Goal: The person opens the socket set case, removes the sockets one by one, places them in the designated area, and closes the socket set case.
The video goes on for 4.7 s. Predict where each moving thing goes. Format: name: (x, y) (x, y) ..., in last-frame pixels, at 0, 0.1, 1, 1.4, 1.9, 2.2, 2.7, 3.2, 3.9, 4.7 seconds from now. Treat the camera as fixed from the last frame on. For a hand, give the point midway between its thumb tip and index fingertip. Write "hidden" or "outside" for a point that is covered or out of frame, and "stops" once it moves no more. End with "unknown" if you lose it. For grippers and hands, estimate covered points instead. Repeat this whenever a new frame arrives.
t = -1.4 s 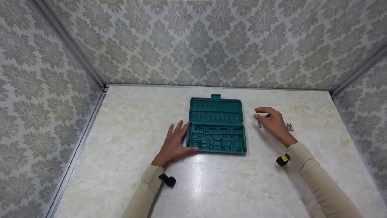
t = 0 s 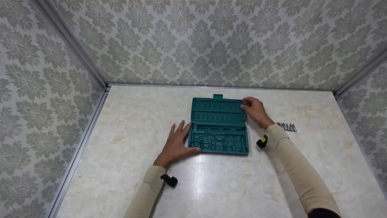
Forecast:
green plastic socket set case: (219, 126) (219, 126) (219, 124) (219, 124) (219, 126) (219, 129) (219, 135) stops
right hand: (238, 102) (238, 101) (242, 95) (245, 96) (248, 103) (249, 110) (247, 122) (245, 133) (245, 138) (243, 144)

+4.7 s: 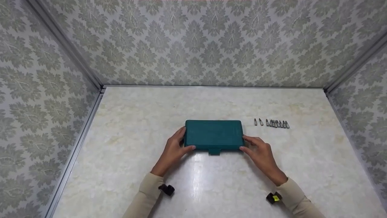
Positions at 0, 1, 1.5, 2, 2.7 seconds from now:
right hand: (238, 141) (211, 143) stops

